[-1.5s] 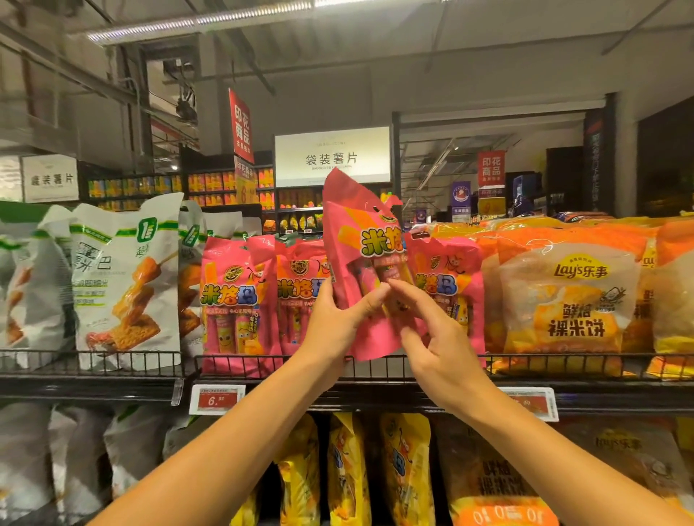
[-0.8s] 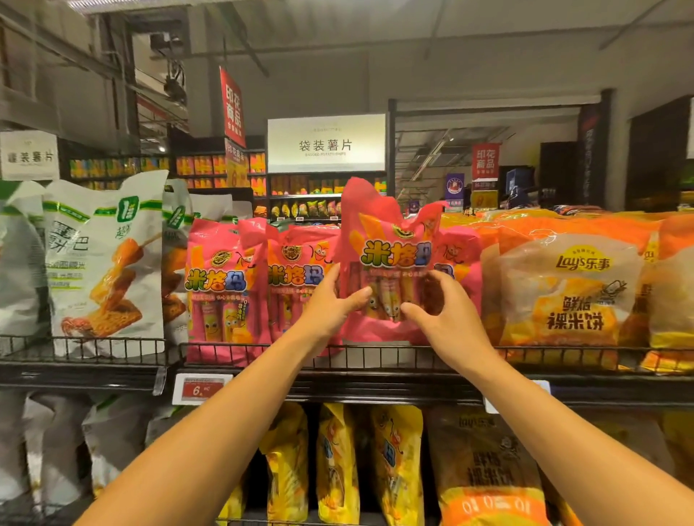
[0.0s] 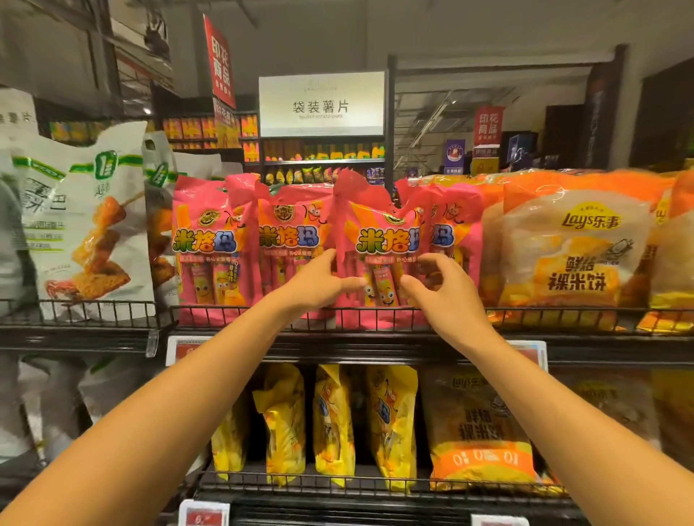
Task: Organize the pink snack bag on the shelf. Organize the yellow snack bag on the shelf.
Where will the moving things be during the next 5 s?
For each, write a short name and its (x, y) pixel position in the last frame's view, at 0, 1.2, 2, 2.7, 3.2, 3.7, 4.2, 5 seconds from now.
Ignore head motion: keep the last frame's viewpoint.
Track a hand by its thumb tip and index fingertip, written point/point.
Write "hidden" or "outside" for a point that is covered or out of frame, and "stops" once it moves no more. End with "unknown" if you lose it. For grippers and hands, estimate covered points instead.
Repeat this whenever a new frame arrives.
yellow snack bag: (394, 426) (394, 426) (403, 409) (390, 501) outside outside outside outside
left hand: (367, 283)/(345, 253) (334, 455)/(337, 443) (291, 490)/(305, 478) (337, 521)/(345, 502) outside outside outside outside/(423, 504)
right hand: (402, 275)/(415, 256) (404, 435)/(430, 407) (408, 415)/(421, 424) (424, 494)/(427, 482) outside outside outside outside

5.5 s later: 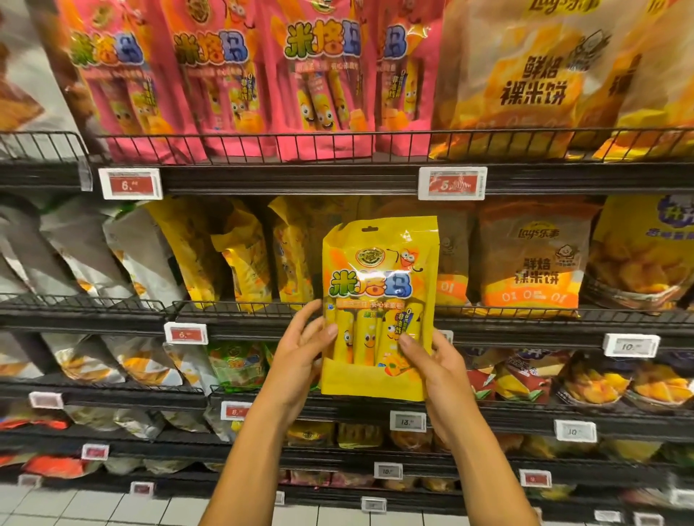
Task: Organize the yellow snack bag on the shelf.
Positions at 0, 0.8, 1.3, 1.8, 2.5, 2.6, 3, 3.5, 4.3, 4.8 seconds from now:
yellow snack bag: (377, 308) (318, 301) (330, 302) (313, 298) (334, 298) (337, 301) (338, 311) (342, 304) (358, 303) (351, 305)
left hand: (339, 329)/(325, 302) (298, 320)/(328, 308) (306, 316)/(319, 309) (302, 314)/(307, 300) (298, 303)/(322, 299) (300, 308)/(320, 301) (305, 333)/(313, 326) (314, 325)/(307, 306) (367, 322)/(348, 299) (319, 349)/(316, 312)
right hand: (401, 340)/(396, 324) (360, 322)/(369, 297) (350, 324)/(375, 301) (349, 316)/(370, 295) (314, 341)/(336, 313) (318, 341)/(337, 318) (341, 351)/(338, 339) (360, 329)/(358, 318) (378, 334)/(354, 327) (367, 345)/(377, 312)

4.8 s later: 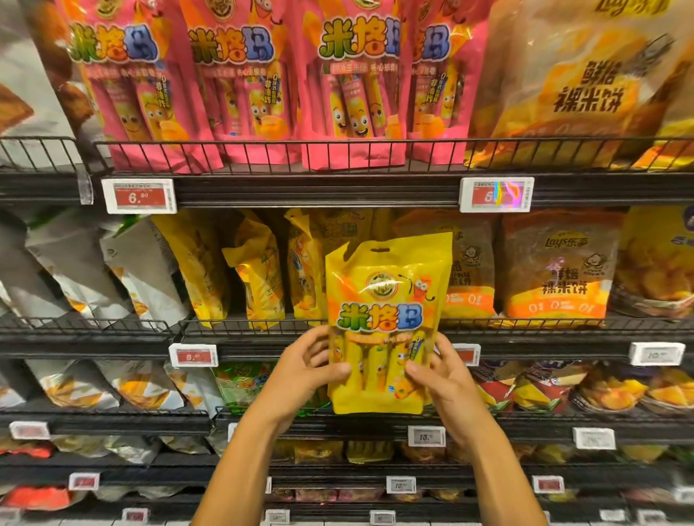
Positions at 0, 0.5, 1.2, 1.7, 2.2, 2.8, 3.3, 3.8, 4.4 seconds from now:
yellow snack bag: (384, 324) (385, 348) (370, 332) (374, 345) (367, 329) (389, 303) (382, 258) (370, 265) (363, 270)
left hand: (354, 375)/(345, 333) (341, 377)/(333, 327) (331, 330)/(339, 331) (335, 318)/(349, 322) (340, 354)/(340, 329) (362, 312)/(360, 298) (348, 264)/(332, 260) (339, 279)/(331, 279) (346, 267)/(326, 269)
right hand: (404, 367)/(409, 330) (392, 389)/(399, 349) (406, 332)/(386, 330) (406, 315)/(386, 323) (394, 360)/(388, 331) (407, 316)/(405, 305) (392, 265)/(403, 262) (373, 285)/(393, 279) (381, 270)/(413, 262)

